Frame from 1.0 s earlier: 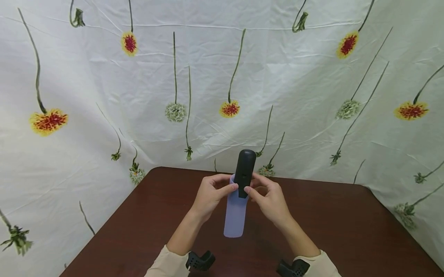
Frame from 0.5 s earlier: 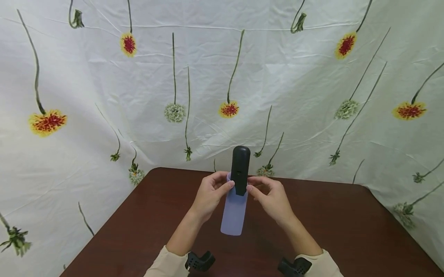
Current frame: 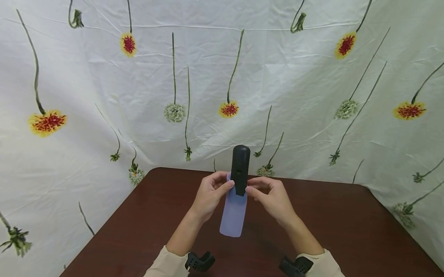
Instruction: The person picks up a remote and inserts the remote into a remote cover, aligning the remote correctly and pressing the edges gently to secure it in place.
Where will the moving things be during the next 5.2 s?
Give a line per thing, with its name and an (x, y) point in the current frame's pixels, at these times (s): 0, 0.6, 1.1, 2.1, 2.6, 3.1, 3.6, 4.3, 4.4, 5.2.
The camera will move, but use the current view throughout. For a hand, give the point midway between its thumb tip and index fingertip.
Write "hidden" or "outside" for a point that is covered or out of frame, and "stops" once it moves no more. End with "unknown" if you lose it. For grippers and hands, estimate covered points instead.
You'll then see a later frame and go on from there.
black remote control: (239, 175) (241, 177) (241, 176) (243, 178) (245, 180) (245, 182) (246, 184) (247, 189) (247, 191) (247, 196)
translucent bluish remote cover: (234, 205) (231, 207) (238, 204) (240, 204) (239, 200) (240, 198) (242, 195) (242, 190) (245, 186) (246, 185)
left hand: (226, 179) (227, 180) (228, 179) (229, 181) (230, 182) (230, 183) (232, 184) (232, 187) stops

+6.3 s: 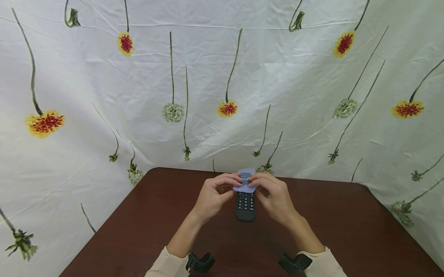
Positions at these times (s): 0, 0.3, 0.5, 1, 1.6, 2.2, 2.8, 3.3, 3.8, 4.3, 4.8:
black remote control: (246, 196) (245, 196) (245, 195) (244, 196) (244, 198) (243, 197) (242, 196) (242, 195) (243, 193) (244, 189) (243, 186)
translucent bluish remote cover: (246, 180) (246, 180) (246, 180) (246, 179) (245, 179) (246, 176) (244, 174) (243, 173) (243, 171) (244, 165) (243, 163)
left hand: (231, 187) (230, 184) (226, 177) (230, 186) (232, 190) (233, 189) (232, 187) (231, 187) (231, 185) (232, 182) (230, 179)
right hand: (243, 188) (243, 188) (244, 187) (243, 187) (242, 189) (242, 188) (241, 187) (241, 186) (244, 176) (242, 180) (240, 179)

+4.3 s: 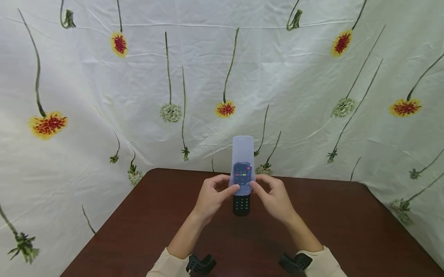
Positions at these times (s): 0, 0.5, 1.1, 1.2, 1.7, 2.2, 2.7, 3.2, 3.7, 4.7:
black remote control: (242, 189) (241, 186) (237, 181) (236, 181) (236, 179) (239, 180) (239, 180) (239, 180) (243, 173) (250, 177)
translucent bluish remote cover: (242, 165) (241, 163) (236, 158) (236, 158) (236, 157) (239, 157) (240, 158) (240, 159) (243, 154) (250, 158)
left hand: (230, 183) (228, 180) (225, 175) (224, 173) (224, 173) (227, 175) (229, 177) (229, 177) (234, 169) (241, 173)
right hand: (240, 180) (238, 180) (228, 202) (227, 203) (226, 200) (227, 201) (227, 200) (227, 199) (236, 186) (248, 175)

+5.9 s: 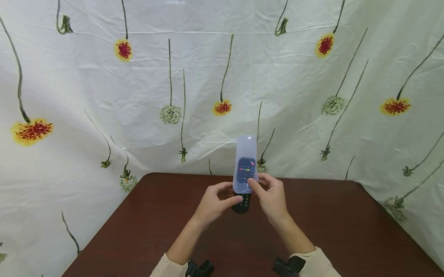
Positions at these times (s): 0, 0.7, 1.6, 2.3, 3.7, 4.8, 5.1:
black remote control: (244, 185) (247, 178) (247, 177) (246, 175) (241, 170) (230, 180) (230, 180)
translucent bluish remote cover: (246, 165) (248, 157) (251, 158) (250, 158) (243, 153) (232, 164) (232, 164)
left hand: (232, 190) (234, 200) (234, 200) (237, 197) (231, 191) (216, 172) (218, 173)
right hand: (240, 177) (248, 174) (248, 178) (247, 178) (232, 182) (220, 191) (220, 191)

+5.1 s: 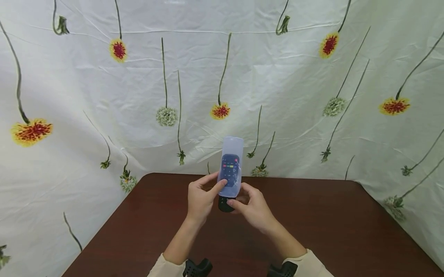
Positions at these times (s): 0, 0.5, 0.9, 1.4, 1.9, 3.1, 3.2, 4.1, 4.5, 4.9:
black remote control: (229, 183) (230, 182) (231, 181) (230, 181) (235, 176) (242, 171) (242, 171) (243, 172) (246, 175) (247, 176)
translucent bluish remote cover: (231, 167) (232, 167) (233, 167) (232, 167) (236, 164) (243, 158) (242, 158) (244, 160) (247, 162) (248, 163)
left hand: (216, 176) (217, 176) (219, 177) (218, 177) (216, 177) (227, 189) (227, 190) (228, 192) stops
right hand: (219, 194) (220, 192) (221, 191) (222, 191) (225, 188) (231, 182) (231, 183) (241, 172) stops

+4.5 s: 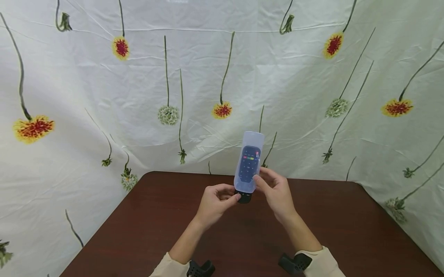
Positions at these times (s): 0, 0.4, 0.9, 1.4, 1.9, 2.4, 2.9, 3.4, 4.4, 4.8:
black remote control: (248, 175) (248, 176) (247, 176) (247, 175) (246, 175) (246, 176) (245, 175) (244, 172) (234, 176) (228, 183)
translucent bluish remote cover: (249, 162) (250, 163) (248, 163) (249, 164) (248, 164) (248, 164) (247, 163) (246, 161) (235, 165) (228, 172)
left hand: (231, 193) (231, 194) (231, 194) (230, 193) (229, 193) (229, 193) (229, 193) (228, 190) (212, 174) (211, 173)
right hand: (244, 172) (243, 174) (243, 175) (241, 176) (241, 176) (240, 177) (240, 176) (235, 181) (225, 189) (220, 196)

